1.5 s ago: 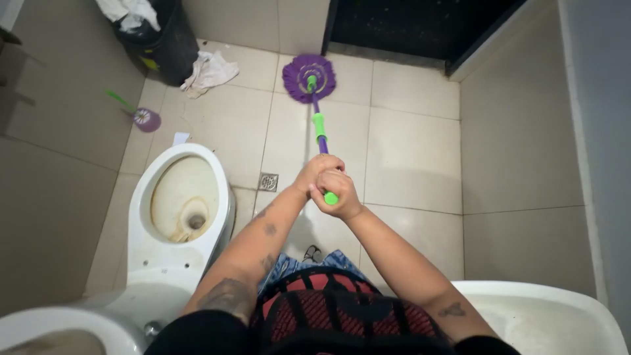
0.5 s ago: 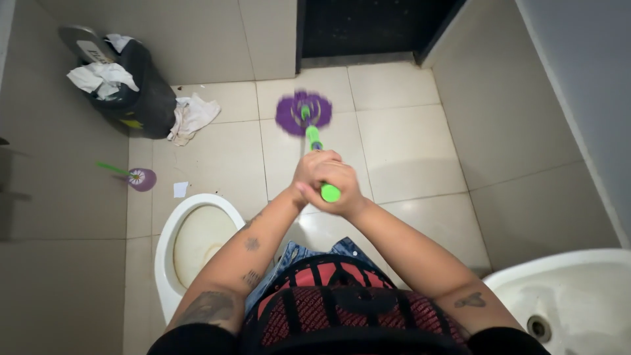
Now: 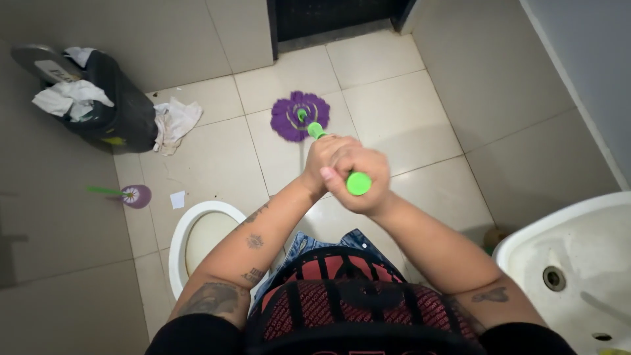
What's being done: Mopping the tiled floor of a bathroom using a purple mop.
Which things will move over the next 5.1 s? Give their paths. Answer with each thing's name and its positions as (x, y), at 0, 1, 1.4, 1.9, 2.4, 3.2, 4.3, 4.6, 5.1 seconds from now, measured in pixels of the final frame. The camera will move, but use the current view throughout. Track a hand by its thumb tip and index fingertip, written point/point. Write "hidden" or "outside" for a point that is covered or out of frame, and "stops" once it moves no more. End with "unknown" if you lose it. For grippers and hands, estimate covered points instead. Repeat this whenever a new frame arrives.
purple mop with green and purple handle: (314, 129) (320, 115) (327, 144) (344, 134) (358, 107) (380, 94) (405, 66) (420, 66) (449, 78)
left hand: (357, 161)/(357, 153) (348, 170)/(350, 157) (365, 181)/(369, 175) (385, 170)/(391, 146) (371, 156)/(378, 143) (411, 141)/(419, 125) (410, 119)/(413, 109) (452, 112)/(455, 102) (447, 130)/(446, 126)
right hand: (326, 166)/(343, 178) (322, 172)/(331, 179) (327, 200)/(348, 212) (340, 185)/(363, 190) (345, 159)/(357, 162) (383, 118)/(394, 130) (383, 103)/(392, 114) (423, 76)/(440, 88) (422, 124)/(435, 131)

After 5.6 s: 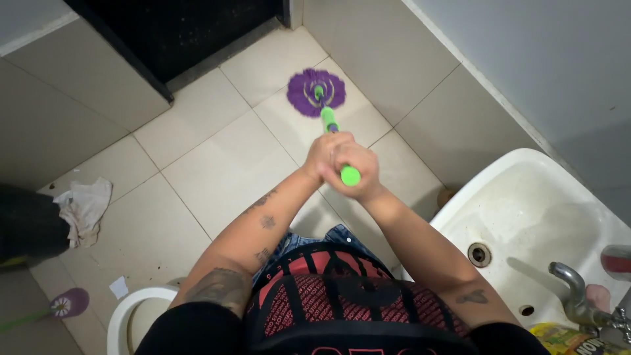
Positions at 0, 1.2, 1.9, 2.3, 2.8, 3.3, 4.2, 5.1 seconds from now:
purple mop with green and purple handle: (326, 114) (291, 104) (291, 124) (295, 102) (292, 90) (296, 103) (258, 49) (208, 48)
left hand: (353, 157)/(348, 152) (335, 136)/(328, 131) (343, 170)/(340, 158) (325, 143)/(321, 137) (320, 130)/(316, 125) (349, 134)/(346, 125) (299, 95)/(298, 81) (286, 59)/(284, 48)
right hand: (320, 171)/(337, 171) (296, 135)/(314, 147) (306, 192)/(326, 192) (295, 147)/(308, 155) (290, 137)/(302, 144) (315, 138)/(329, 141) (254, 84)/(263, 93) (218, 28)/(239, 38)

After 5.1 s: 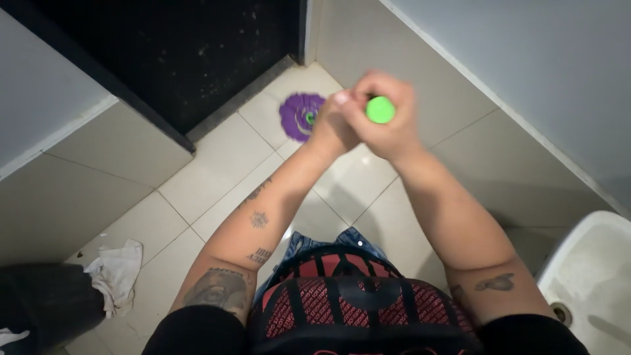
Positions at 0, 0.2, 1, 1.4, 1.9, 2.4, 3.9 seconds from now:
purple mop with green and purple handle: (311, 118) (328, 119) (346, 124) (363, 107) (373, 114) (389, 120) (312, 114)
left hand: (374, 113)/(370, 104) (391, 117)/(393, 95) (383, 159)/(375, 155) (384, 140)/(377, 136) (397, 156)/(396, 151) (411, 157)/(407, 157) (361, 133)/(355, 126)
right hand: (339, 104)/(358, 109) (372, 108)/(386, 114) (366, 179)/(389, 180) (364, 143)/(380, 152) (386, 162)/(395, 165) (405, 167)/(420, 175) (334, 141)/(351, 140)

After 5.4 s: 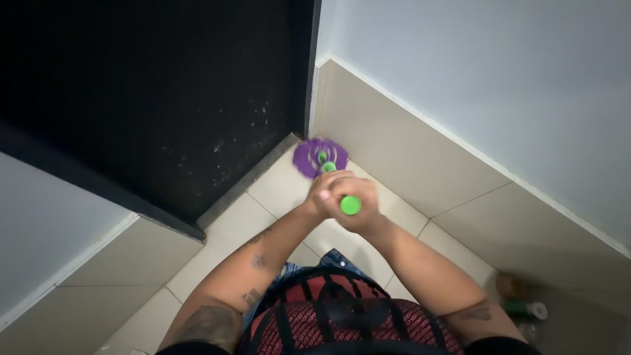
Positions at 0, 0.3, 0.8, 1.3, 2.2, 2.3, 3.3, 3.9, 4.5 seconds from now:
purple mop with green and purple handle: (327, 167) (313, 167) (284, 173) (272, 193) (273, 231) (278, 231) (303, 221) (302, 218) (310, 217)
left hand: (354, 193)/(350, 186) (375, 177)/(368, 171) (339, 187)/(338, 178) (307, 224)/(300, 214) (341, 252)/(338, 242) (337, 257)/(334, 247) (319, 267)/(314, 261) (314, 256)/(301, 255) (332, 258)/(320, 252)
right hand: (322, 194)/(334, 204) (329, 166)/(348, 178) (289, 184)/(301, 194) (246, 219)/(260, 236) (295, 237)/(309, 262) (293, 247)/(303, 269) (286, 273)/(300, 288) outside outside/(381, 349)

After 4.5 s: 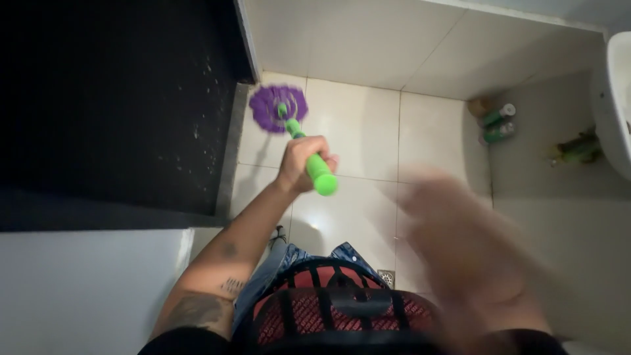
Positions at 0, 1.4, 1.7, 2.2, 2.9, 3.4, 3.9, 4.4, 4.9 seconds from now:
purple mop with green and purple handle: (292, 127) (294, 155) (296, 129) (290, 124) (279, 115) (279, 135) (277, 157) (279, 166) (272, 155)
left hand: (332, 156)/(318, 156) (352, 171)/(346, 159) (340, 163)/(335, 158) (335, 156)/(331, 149) (327, 132)/(323, 126) (324, 155)/(320, 148) (342, 146)/(335, 142) (339, 190)/(336, 179) (329, 180)/(324, 168)
right hand: (418, 226)/(411, 205) (312, 214)/(328, 198) (309, 170)/(320, 180) (306, 164)/(317, 172) (292, 139)/(305, 146) (289, 166)/(304, 173) (310, 155)/(330, 164) (298, 205)/(320, 213) (284, 191)/(300, 194)

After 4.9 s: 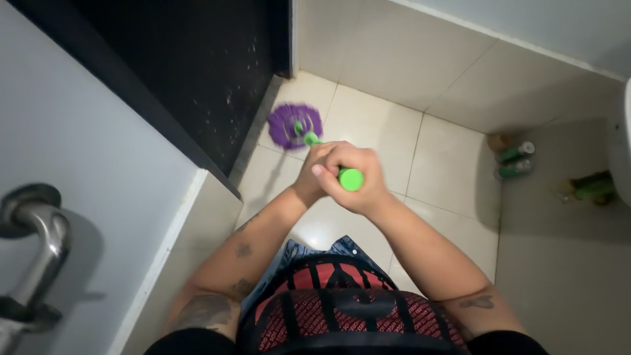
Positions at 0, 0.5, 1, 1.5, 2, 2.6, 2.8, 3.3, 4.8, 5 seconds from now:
purple mop with green and purple handle: (310, 138) (319, 127) (328, 126) (346, 150) (353, 158) (357, 151) (357, 152) (335, 166) (274, 173) (289, 198)
left hand: (357, 173)/(353, 161) (345, 163)/(346, 156) (351, 175)/(348, 165) (376, 199)/(373, 188) (390, 190)/(382, 181) (406, 166)/(404, 159) (390, 187)/(390, 178) (374, 215)/(376, 206) (299, 208)/(297, 208) (340, 236)/(338, 218)
right hand: (319, 172)/(334, 176) (319, 164)/(330, 173) (319, 175)/(329, 184) (342, 192)/(355, 210) (353, 181)/(372, 196) (384, 153)/(400, 169) (370, 184)/(380, 197) (349, 234)/(367, 243) (261, 236)/(286, 238) (285, 277)/(315, 279)

